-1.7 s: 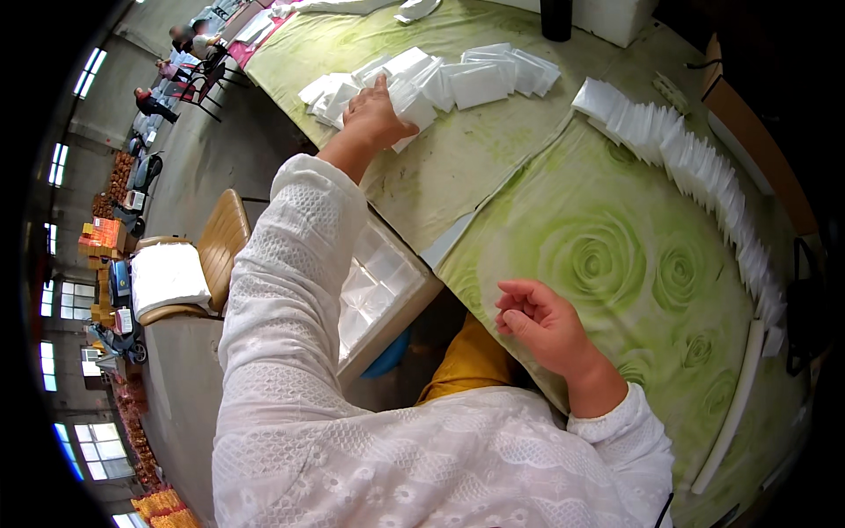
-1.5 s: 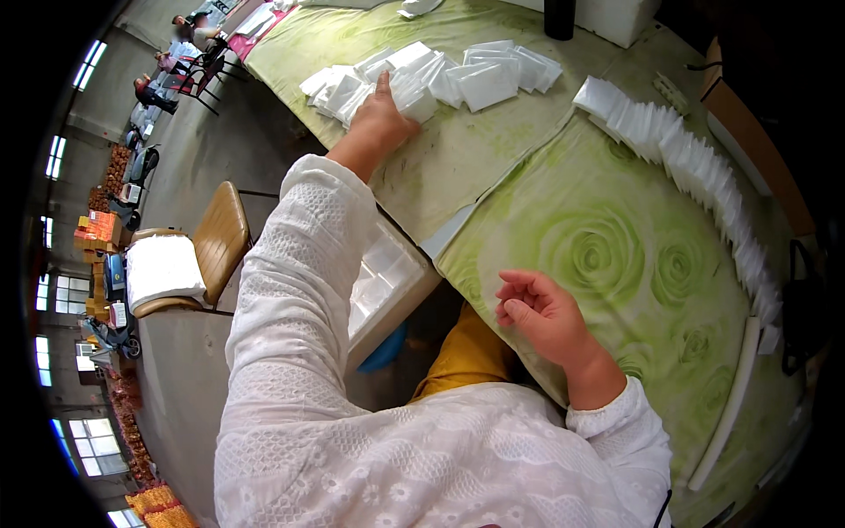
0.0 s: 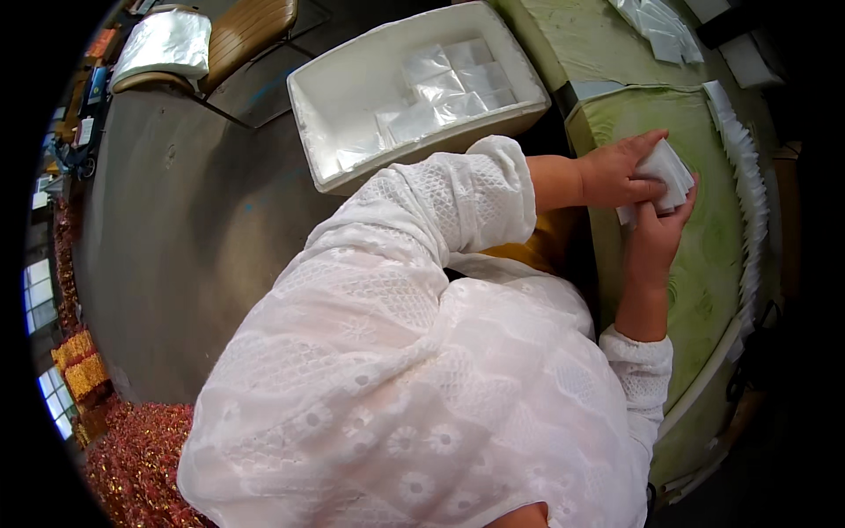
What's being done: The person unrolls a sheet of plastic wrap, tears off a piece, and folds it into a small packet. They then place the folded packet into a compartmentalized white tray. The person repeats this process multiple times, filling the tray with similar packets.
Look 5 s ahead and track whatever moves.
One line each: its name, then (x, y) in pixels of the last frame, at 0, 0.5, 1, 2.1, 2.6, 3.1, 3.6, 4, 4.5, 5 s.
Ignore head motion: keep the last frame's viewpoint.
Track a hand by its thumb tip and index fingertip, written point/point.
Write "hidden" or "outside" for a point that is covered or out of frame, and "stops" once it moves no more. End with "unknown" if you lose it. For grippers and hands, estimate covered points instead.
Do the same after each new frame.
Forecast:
stack of folded plastic packets: (663, 177) (398, 49) (391, 102) (407, 106) stops
stack of folded plastic packets: outside outside outside outside outside outside outside outside outside (625, 31)
left hand: (659, 195)/(658, 130) (394, 41)/(408, 47) (400, 98)/(393, 94) (387, 117)/(388, 98) (403, 125)/(413, 106) (412, 140)/(435, 119) (500, 6)/outside outside outside (590, 28)/outside
right hand: (643, 187)/(686, 176) (604, 203)/(621, 162) (620, 224)/(629, 190) (628, 224)/(635, 194) unknown

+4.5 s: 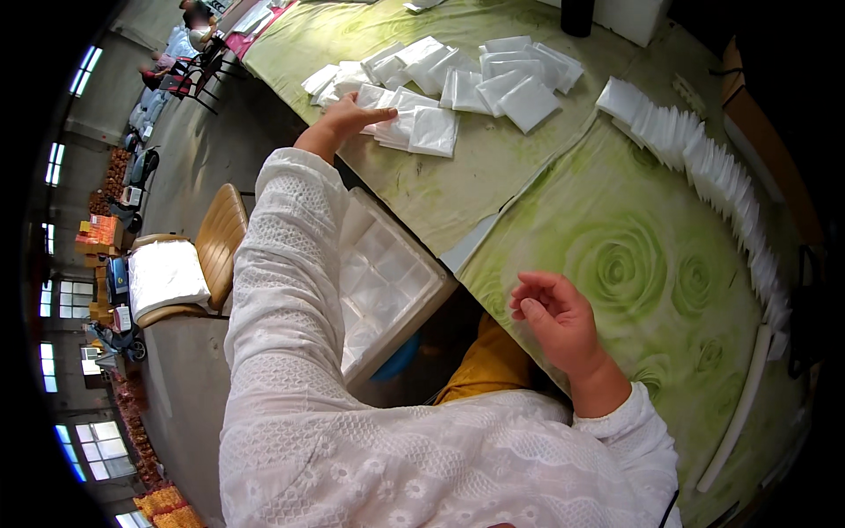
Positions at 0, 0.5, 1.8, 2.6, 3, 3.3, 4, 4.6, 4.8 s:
stack of folded plastic packets: (407, 121) (458, 152) (545, 266) (432, 279) (428, 274) (449, 270) (432, 270) (457, 324) (453, 331)
left hand: (391, 115)/(353, 95) (448, 151)/(411, 116) (549, 293)/(525, 201) (424, 277)/(431, 250) (415, 285)/(428, 254) (433, 282)/(446, 252) (419, 277)/(431, 247) (455, 324)/(457, 300) (453, 331)/(456, 306)
right hand: (525, 307)/(521, 279) (490, 193)/(497, 144) (601, 262)/(588, 229) (503, 283)/(497, 230) (501, 264)/(513, 235) (487, 237)/(497, 223) (478, 259)/(482, 239) (521, 328)/(506, 316) (526, 328)/(515, 313)

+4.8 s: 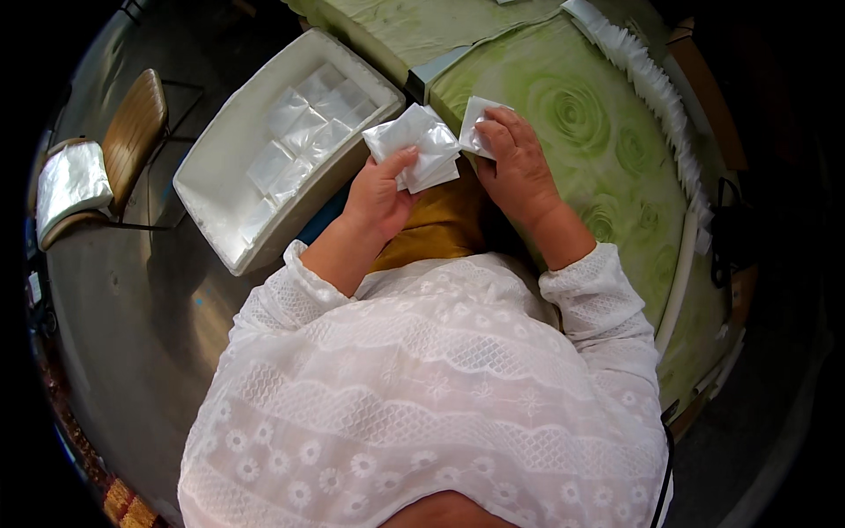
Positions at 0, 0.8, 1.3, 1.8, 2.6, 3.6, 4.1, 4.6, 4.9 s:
stack of folded plastic packets: (415, 147) (424, 157) (476, 200) (537, 236) (593, 206) (590, 203) (596, 201) (594, 205) (588, 205)
left hand: (412, 149)/(411, 133) (418, 158)/(413, 141) (470, 194)/(463, 169) (527, 241)/(521, 199) (570, 226)/(588, 149) (592, 228)/(586, 145) (584, 208)/(583, 145) (581, 229)/(589, 149) (577, 220)/(585, 150)
right hand: (485, 155)/(482, 130) (557, 150)/(552, 132) (523, 283)/(518, 249) (571, 264)/(574, 244) (582, 214)/(608, 199) (582, 237)/(592, 232) (624, 242)/(624, 230) (599, 225)/(641, 194) (575, 234)/(625, 214)

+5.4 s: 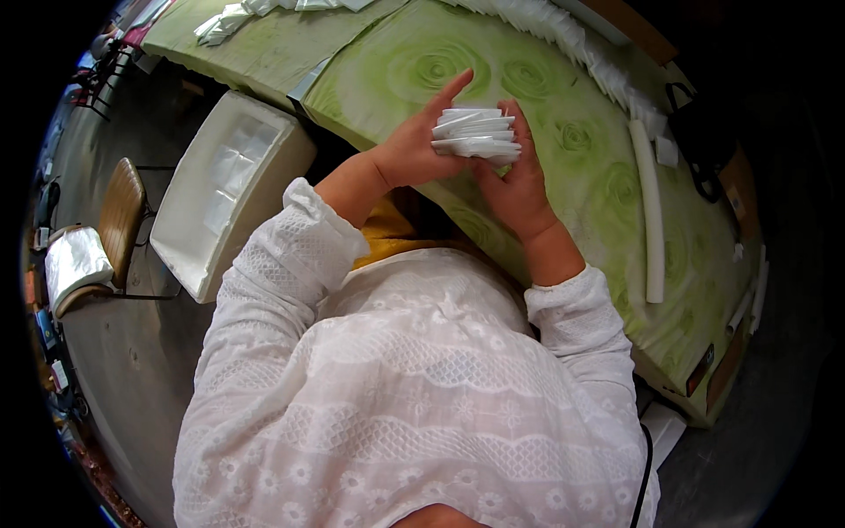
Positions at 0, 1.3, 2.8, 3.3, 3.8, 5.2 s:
stack of folded plastic packets: (475, 135) (334, 204) (214, 261) (198, 237) hidden hidden
left hand: (471, 162)/(468, 75) (333, 202)/(323, 182) (213, 252)/(212, 233) (219, 94)/(216, 82) (319, 11)/outside (352, 14)/outside
right hand: (473, 158)/(509, 104) (342, 229)/(350, 160) (350, 228)/(339, 200) (402, 137)/(397, 114) (430, 115)/(428, 103) (426, 122)/(421, 104)

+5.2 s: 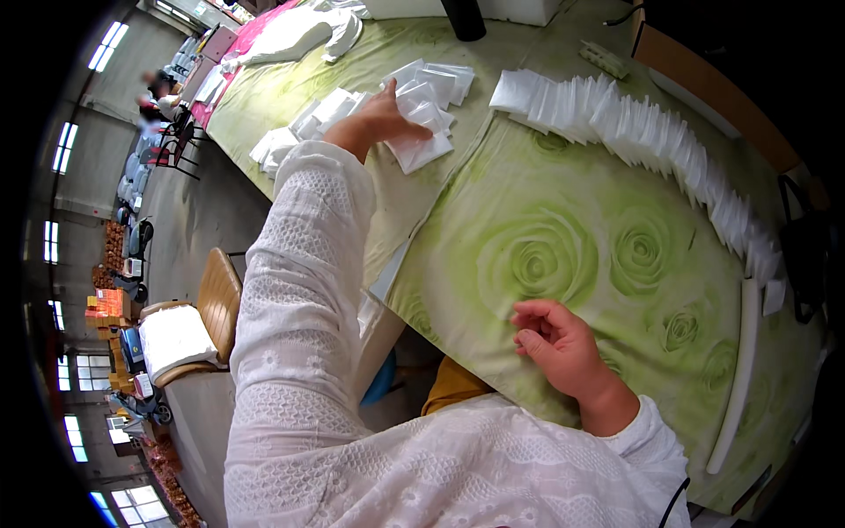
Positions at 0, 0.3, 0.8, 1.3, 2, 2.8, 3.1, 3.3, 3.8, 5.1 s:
stack of folded plastic packets: (420, 121) (420, 122) (442, 131) (412, 116) (436, 111) (400, 127) (499, 258) (537, 314) (534, 328) (461, 369)
left hand: (424, 136)/(389, 82) (425, 138)/(392, 86) (437, 164)/(428, 105) (409, 113)/(444, 51) (436, 120)/(453, 67) (416, 151)/(386, 108) (522, 320)/(472, 216) (542, 368)/(500, 255) (544, 355)/(487, 242) (476, 410)/(446, 320)
right hand: (521, 338)/(517, 309) (522, 339)/(518, 312) (520, 338)/(515, 310) (519, 345)/(514, 317) (522, 348)/(516, 320) (519, 336)/(527, 293) (514, 326)/(566, 261) (522, 340)/(567, 281) (513, 354)/(587, 285) (466, 403)/(478, 340)

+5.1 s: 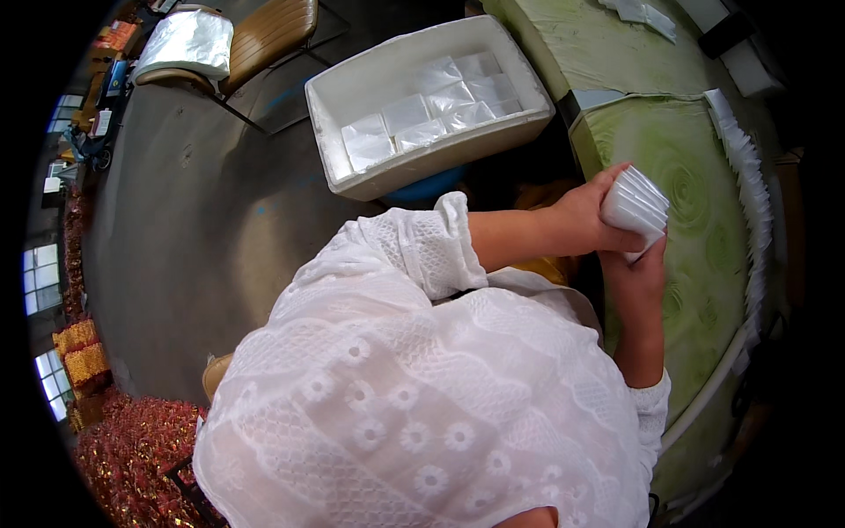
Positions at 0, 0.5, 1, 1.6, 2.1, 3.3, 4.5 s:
stack of folded plastic packets: (635, 207) (381, 75) (392, 93) (391, 83) (400, 84) (405, 81) hidden
left hand: (638, 247)/(624, 166) (394, 69)/(396, 66) (399, 93)/(392, 86) (392, 86)/(372, 74) (405, 74)/(397, 80) (370, 65)/(366, 59) (422, 76)/(414, 56)
right hand: (603, 241)/(646, 198) (552, 268)/(571, 212) (543, 270)/(551, 227) (539, 262)/(543, 222) (536, 263)/(541, 225) (539, 268)/(543, 231) (548, 256)/(552, 219)

